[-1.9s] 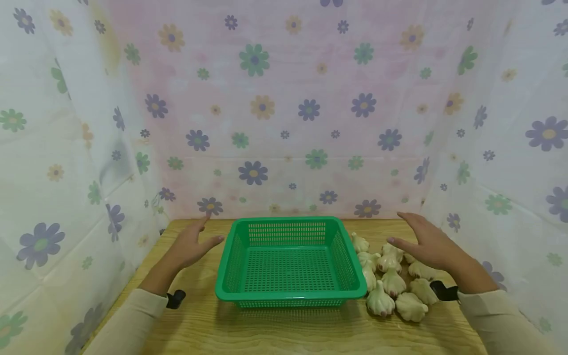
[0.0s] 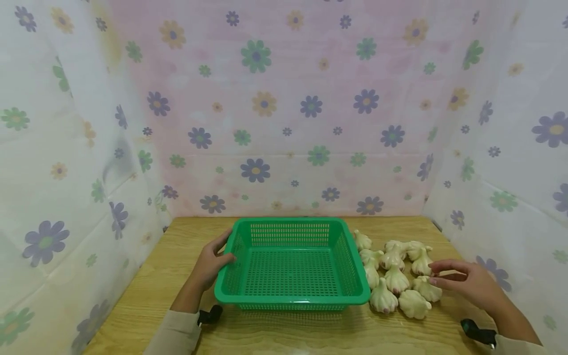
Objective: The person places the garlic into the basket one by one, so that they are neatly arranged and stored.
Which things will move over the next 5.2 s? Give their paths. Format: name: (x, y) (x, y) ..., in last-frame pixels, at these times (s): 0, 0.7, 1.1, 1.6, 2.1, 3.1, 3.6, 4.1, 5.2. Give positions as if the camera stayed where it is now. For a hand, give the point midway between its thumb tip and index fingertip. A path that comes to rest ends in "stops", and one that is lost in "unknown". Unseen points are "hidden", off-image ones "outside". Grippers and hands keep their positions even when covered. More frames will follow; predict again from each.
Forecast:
white garlic bulb: (428, 289) (426, 288) (427, 279) (420, 262) (400, 248) (343, 233) (312, 231) (288, 238) (262, 247)
right hand: (438, 273) (434, 280) (436, 270) (429, 254) (409, 241) (349, 228) (318, 226) (292, 233) (264, 242)

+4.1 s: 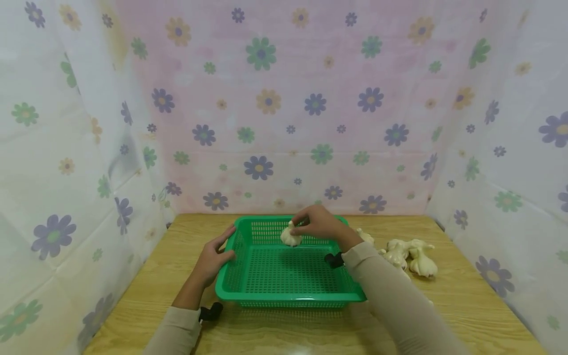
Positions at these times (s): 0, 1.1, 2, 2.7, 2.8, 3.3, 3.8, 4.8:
white garlic bulb: (291, 236) (264, 245) (258, 246) (257, 246) stops
right hand: (295, 231) (266, 239) (261, 244) (262, 245) (262, 244) (262, 240) (266, 235) (296, 218)

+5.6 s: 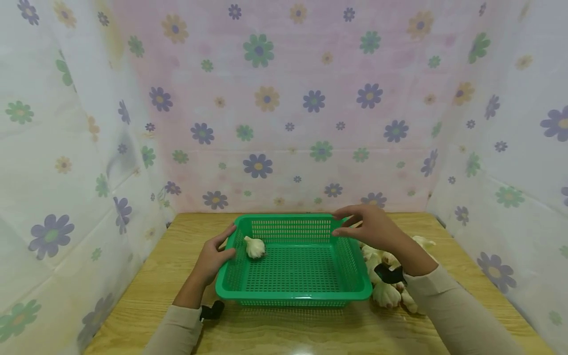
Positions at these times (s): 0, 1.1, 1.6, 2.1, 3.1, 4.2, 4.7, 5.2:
white garlic bulb: (410, 303) (410, 303) (410, 303) (416, 299) (417, 296) (404, 272) (391, 258) (366, 245)
right hand: (339, 226) (405, 260) (424, 276) (425, 291) (425, 291) (414, 266) (400, 253) (373, 241)

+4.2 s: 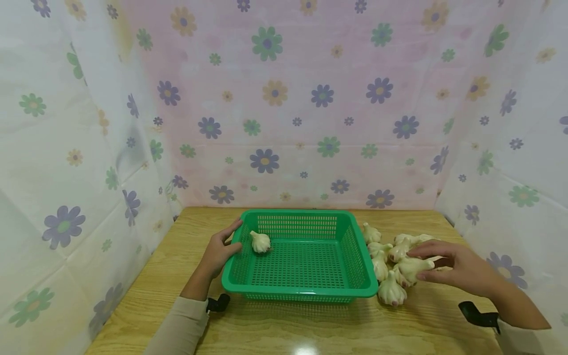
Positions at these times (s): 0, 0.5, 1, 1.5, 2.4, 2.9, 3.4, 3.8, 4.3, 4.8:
white garlic bulb: (412, 270) (399, 256) (374, 242) (349, 231) (311, 230) (296, 234) (288, 235) (286, 237) (284, 238) (280, 239)
right hand: (422, 265) (408, 251) (380, 238) (354, 226) (313, 226) (298, 231) (291, 232) (289, 235) stops

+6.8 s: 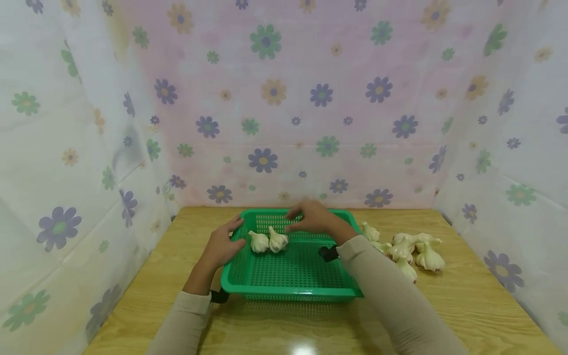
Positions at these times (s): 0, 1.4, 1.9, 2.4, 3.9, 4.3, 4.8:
white garlic bulb: (397, 291) (397, 291) (397, 291) (397, 291) (390, 293) (390, 292) (391, 280)
right hand: (291, 226) (362, 232) (387, 244) (398, 264) (395, 284) (396, 286) (397, 272)

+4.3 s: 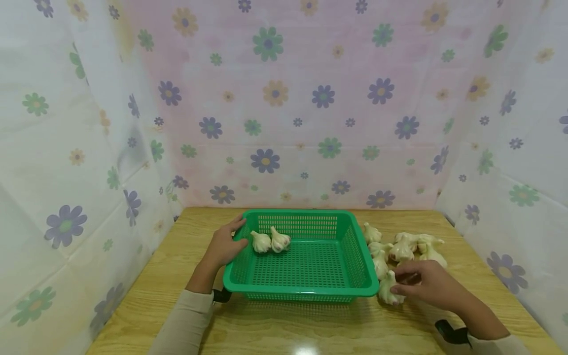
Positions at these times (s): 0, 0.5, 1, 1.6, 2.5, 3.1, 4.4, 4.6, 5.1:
white garlic bulb: (391, 290) (392, 278) (388, 261) (379, 246) (342, 229) (323, 228) (305, 239) stops
right hand: (398, 286) (399, 271) (397, 257) (387, 241) (347, 225) (327, 225) (308, 232) stops

